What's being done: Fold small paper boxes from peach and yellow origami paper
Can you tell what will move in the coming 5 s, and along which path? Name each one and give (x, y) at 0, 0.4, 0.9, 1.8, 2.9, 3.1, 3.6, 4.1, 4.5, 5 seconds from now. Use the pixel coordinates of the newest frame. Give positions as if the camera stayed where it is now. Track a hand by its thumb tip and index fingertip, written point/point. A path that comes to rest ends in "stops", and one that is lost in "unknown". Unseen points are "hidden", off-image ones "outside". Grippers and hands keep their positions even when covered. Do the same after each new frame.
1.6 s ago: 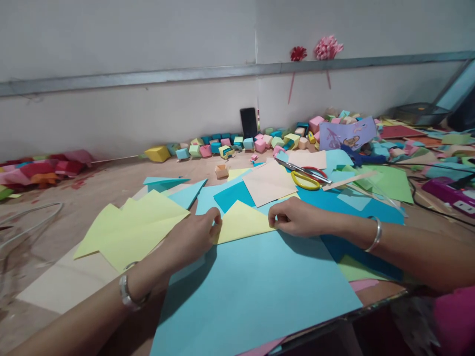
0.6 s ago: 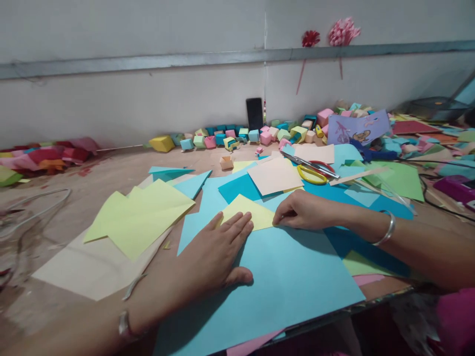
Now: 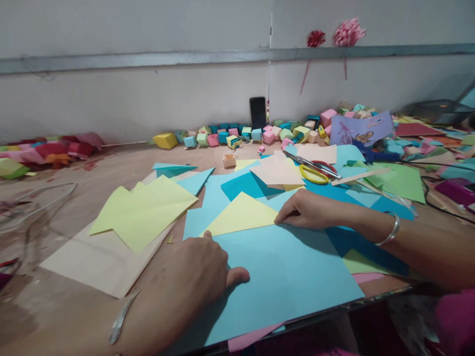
yellow folded paper triangle: (242, 216) (241, 213) (246, 210) (256, 212) (260, 210) (259, 211) (258, 208) (258, 204) (257, 204) (258, 208)
left hand: (242, 271)/(205, 274) (270, 284)/(253, 248) (264, 253)/(264, 251) (267, 257)/(257, 250) (255, 246)/(255, 254) (263, 250)/(257, 251) (258, 242)/(256, 249) (267, 238)/(260, 241) (260, 235)/(258, 244) (258, 243)/(265, 245)
right hand: (288, 220)/(275, 226) (289, 221)/(276, 228) (287, 239)/(278, 246) (281, 223)/(287, 227) (281, 224)/(287, 229) (277, 227)/(285, 230) (274, 228)/(280, 232) stops

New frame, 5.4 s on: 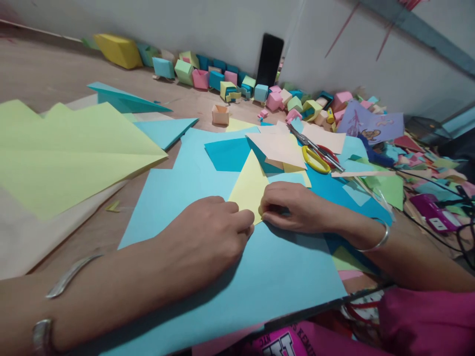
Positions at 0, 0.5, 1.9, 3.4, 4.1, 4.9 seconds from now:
yellow folded paper triangle: (249, 188) (249, 189) (251, 189) (250, 199) (249, 200) (252, 185)
left hand: (245, 231)/(236, 239) (247, 234)/(233, 244) (251, 246)/(255, 231) (233, 238)/(207, 248) (233, 223)/(196, 244) (249, 249)/(264, 229)
right hand: (264, 215)/(271, 218) (266, 215)/(281, 215) (271, 220)/(284, 209) stops

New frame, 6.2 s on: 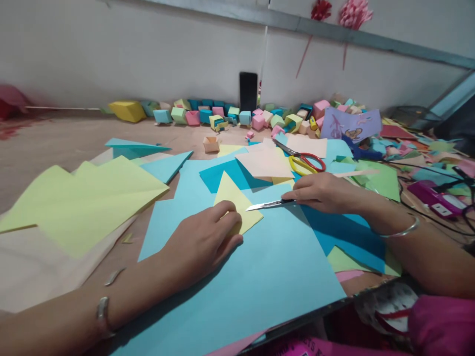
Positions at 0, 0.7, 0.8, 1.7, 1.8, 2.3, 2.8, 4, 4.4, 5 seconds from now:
yellow folded paper triangle: (235, 202) (233, 200) (233, 200) (234, 200) (234, 200) (234, 199) (235, 198) (238, 205) (238, 209) (237, 213)
thin metal craft knife: (273, 204) (271, 216) (271, 217) (266, 222) (266, 222) (270, 220) (274, 222) (269, 225) (265, 230) (261, 233)
left hand: (238, 234)/(235, 231) (241, 236)/(254, 215) (241, 236)/(254, 215) (241, 235)/(254, 215) (241, 235)/(254, 215) (244, 232)/(254, 218) (251, 224)/(249, 221) (243, 233)/(252, 219) (243, 233)/(252, 217) (236, 245)/(254, 214)
right hand: (299, 198)/(284, 201) (298, 205)/(280, 210) (296, 211)/(282, 213) (292, 223)/(280, 222) (294, 221)/(279, 222) (299, 216)/(281, 218) (305, 217)/(283, 221) (302, 221)/(280, 225) (293, 229)/(276, 231) (287, 235)/(285, 232)

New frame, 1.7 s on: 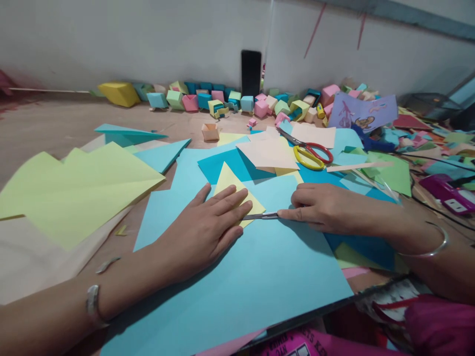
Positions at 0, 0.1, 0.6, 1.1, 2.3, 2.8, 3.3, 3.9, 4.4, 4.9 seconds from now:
yellow folded paper triangle: (234, 192) (234, 192) (234, 191) (235, 189) (238, 198) (238, 201) (236, 206) (236, 208) (235, 211) (233, 212)
thin metal craft knife: (267, 216) (267, 216) (271, 213) (276, 215) (270, 218) (266, 224) (262, 227) (253, 234) stops
left hand: (241, 228)/(255, 208) (241, 229)/(255, 208) (244, 226)/(255, 211) (252, 217)/(249, 214) (243, 226)/(253, 211) (243, 227)/(253, 210) (236, 239)/(255, 207) (237, 241)/(256, 209) (231, 256)/(255, 214) (230, 252)/(255, 213)
right hand: (296, 217)/(283, 216) (298, 216)/(281, 216) (303, 210)/(283, 211) (309, 211)/(285, 215) (306, 215)/(283, 219) (297, 224)/(278, 225) (290, 229)/(288, 226) (273, 236)/(284, 235) (276, 235)/(281, 232) (279, 238)/(274, 236)

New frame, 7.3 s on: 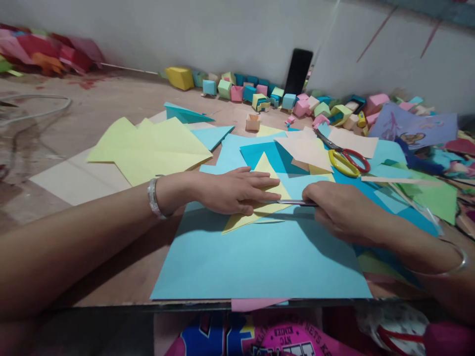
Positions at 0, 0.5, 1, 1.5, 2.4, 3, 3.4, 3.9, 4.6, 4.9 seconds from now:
yellow folded paper triangle: (261, 196) (263, 199) (264, 192) (263, 190) (269, 201) (241, 222) (262, 165) (262, 167) (267, 178) (277, 179)
thin metal craft knife: (292, 203) (271, 273) (334, 153) (376, 141) (382, 158) (382, 158) (357, 153) (340, 163) (329, 192) (324, 195)
left hand: (254, 211)/(282, 203) (253, 211)/(281, 202) (255, 208)/(280, 198) (258, 209)/(283, 197) (268, 183)/(273, 158) (254, 191)/(268, 199) (251, 158)/(245, 163) (253, 172)/(248, 167) (260, 182)/(258, 159) (271, 197)/(306, 178)
right hand: (320, 208)/(310, 211) (287, 231)/(285, 243) (354, 159)/(346, 162) (379, 150)/(384, 142) (295, 207)/(282, 181) (335, 163)/(318, 156) (369, 167)/(366, 163) (365, 172)/(349, 173) (355, 191)/(342, 195) (350, 192)/(335, 197)

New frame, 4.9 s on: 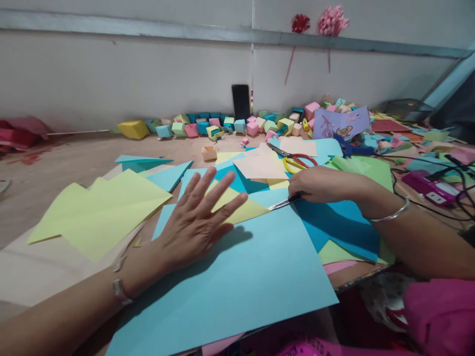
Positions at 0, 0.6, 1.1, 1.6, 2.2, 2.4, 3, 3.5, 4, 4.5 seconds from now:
yellow folded paper triangle: (229, 206) (228, 207) (228, 208) (229, 208) (230, 208) (230, 208) (231, 209) (234, 214) (240, 213) (240, 213)
thin metal craft knife: (284, 203) (279, 205) (268, 209) (269, 210) (266, 210) (264, 212) (261, 220) (251, 222) (249, 223) (247, 225)
right hand: (305, 194)/(296, 202) (302, 196)/(298, 202) (294, 202)/(272, 206) (301, 204)/(271, 208) (301, 209)/(274, 209) (297, 210)/(270, 211) (278, 224)/(261, 223) (288, 218)/(263, 220) (285, 221)/(264, 223) (278, 221)/(258, 223)

